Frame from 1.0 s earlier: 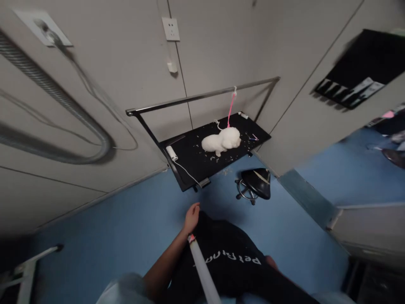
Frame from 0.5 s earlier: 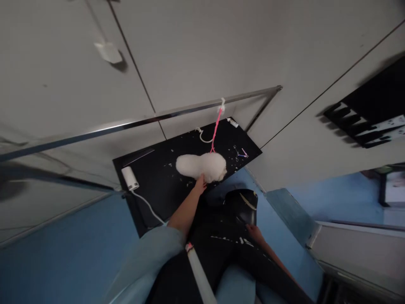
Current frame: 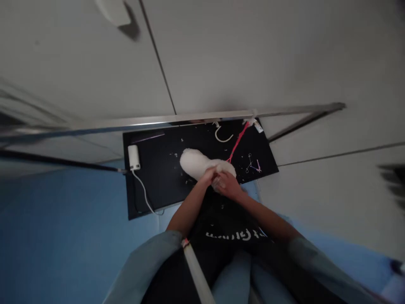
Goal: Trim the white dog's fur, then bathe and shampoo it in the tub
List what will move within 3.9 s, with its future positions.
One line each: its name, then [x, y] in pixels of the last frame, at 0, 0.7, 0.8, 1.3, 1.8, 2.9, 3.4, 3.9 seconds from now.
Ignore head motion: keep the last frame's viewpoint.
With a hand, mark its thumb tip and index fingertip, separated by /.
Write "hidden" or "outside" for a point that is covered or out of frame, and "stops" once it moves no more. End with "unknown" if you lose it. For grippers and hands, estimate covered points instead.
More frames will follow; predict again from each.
small white dog: [206, 167] [191, 170] [190, 169] [190, 171] [203, 190] hidden [216, 184] [204, 184]
white nozzle bottle: [258, 127] [258, 127] [258, 127] [258, 127] [258, 127] [255, 124] [244, 142] [212, 145]
left hand: [217, 165]/[217, 169] [216, 175]/[208, 174] [214, 175]/[209, 173] [212, 182]/[214, 184] [210, 188]/[206, 185] unknown
right hand: [220, 186]/[219, 177] [215, 178]/[209, 172] [211, 176]/[206, 173] [214, 181]/[210, 169] [214, 196]/[210, 186] [254, 122]/[256, 122] [245, 138]/[242, 141] [207, 180]/[208, 167]

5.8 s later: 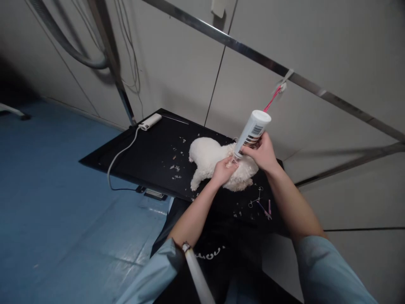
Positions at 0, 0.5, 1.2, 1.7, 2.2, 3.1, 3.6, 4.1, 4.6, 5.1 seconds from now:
white nozzle bottle: [252, 133] [251, 136] hidden hidden [244, 185] stops
left hand: [238, 165]/[238, 159] [239, 165]/[239, 159] [235, 165]/[234, 160] [218, 165]/[220, 164] [222, 169]/[222, 174] [222, 172]/[219, 177] [222, 175]/[221, 178] unknown
right hand: [239, 148]/[249, 133] [237, 149]/[247, 133] [253, 161]/[253, 164] [224, 173]/[226, 157] [224, 178]/[226, 163] [222, 181]/[226, 167] [223, 184]/[226, 171] [222, 185]/[226, 171] [222, 183]/[226, 170] [226, 169]/[229, 157]

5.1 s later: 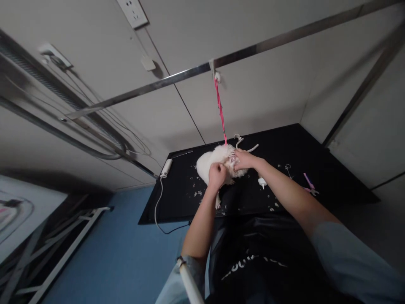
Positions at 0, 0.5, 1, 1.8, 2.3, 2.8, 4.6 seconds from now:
small white dog: [219, 163] [218, 167] [215, 176] [222, 173] [222, 168] [220, 164] hidden
metal forceps: [289, 171] [289, 171] [289, 171] [289, 171] [278, 171] [266, 172] [133, 184]
left hand: [220, 166]/[222, 171] [230, 170]/[232, 164] [209, 187]/[199, 176] [217, 175]/[221, 173] [227, 169]/[223, 163] [228, 161]/[222, 157] unknown
right hand: [234, 170]/[231, 157] [233, 180]/[227, 165] [225, 193]/[226, 171] [286, 179]/[291, 180] unknown

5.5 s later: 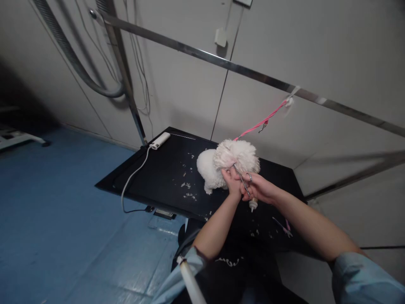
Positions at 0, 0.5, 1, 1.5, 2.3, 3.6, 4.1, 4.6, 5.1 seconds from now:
small white dog: [226, 165] [228, 164] [227, 161] [226, 168] [228, 174] [233, 168] [233, 168] [234, 168] [232, 164]
metal forceps: [244, 181] [246, 181] [248, 166] [242, 160] hidden [269, 188] [258, 192] [260, 192] [268, 193]
left hand: [233, 166]/[229, 172] [234, 164]/[230, 169] [237, 161]/[234, 164] [238, 172]/[230, 164] [233, 184]/[236, 179] [243, 178]/[243, 171] [243, 179]/[240, 174] [244, 179]/[241, 178] [241, 173]/[239, 170]
right hand: [237, 176]/[236, 181] [239, 184]/[240, 182] [240, 185]/[236, 174] [236, 174]/[234, 162] unknown

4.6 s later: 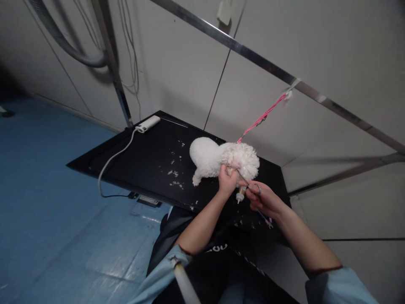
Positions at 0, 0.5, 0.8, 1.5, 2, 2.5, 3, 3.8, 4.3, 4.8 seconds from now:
small white dog: [224, 160] [222, 156] [223, 157] [222, 158] [223, 158] [225, 160] [225, 158] [223, 158] [217, 155] [211, 157]
metal forceps: [247, 183] [256, 185] [247, 179] [242, 175] [246, 176] [243, 187] [246, 178] [244, 185] [241, 195] hidden
left hand: [233, 171]/[230, 170] [231, 165]/[229, 162] [235, 165]/[232, 163] [232, 165]/[229, 169] [233, 165]/[230, 168] [236, 163]/[235, 164] [237, 165]/[234, 169] [235, 162]/[232, 165] [182, 148]/[182, 147] [226, 150]/[224, 148]
right hand: [246, 185]/[239, 185] [255, 190]/[244, 186] [250, 180]/[239, 183] [237, 176]/[235, 177] [244, 181]/[240, 180] [247, 195]/[235, 189] [246, 176]/[241, 180] [243, 193]/[236, 187] [237, 207]/[238, 199] [225, 135]/[228, 141]

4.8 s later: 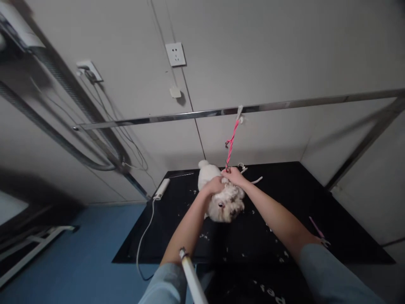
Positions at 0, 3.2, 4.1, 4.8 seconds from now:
small white dog: [220, 193] [222, 206] [222, 207] [222, 211]
pink grooming leash: [231, 146] [240, 157] stops
left hand: [228, 181]/[225, 181] [215, 232]/[217, 231] [235, 228]/[232, 226] [230, 229]/[227, 225]
right hand: [219, 170]/[224, 174] [238, 238]/[233, 221] [234, 218]/[238, 223] [238, 225]/[232, 224]

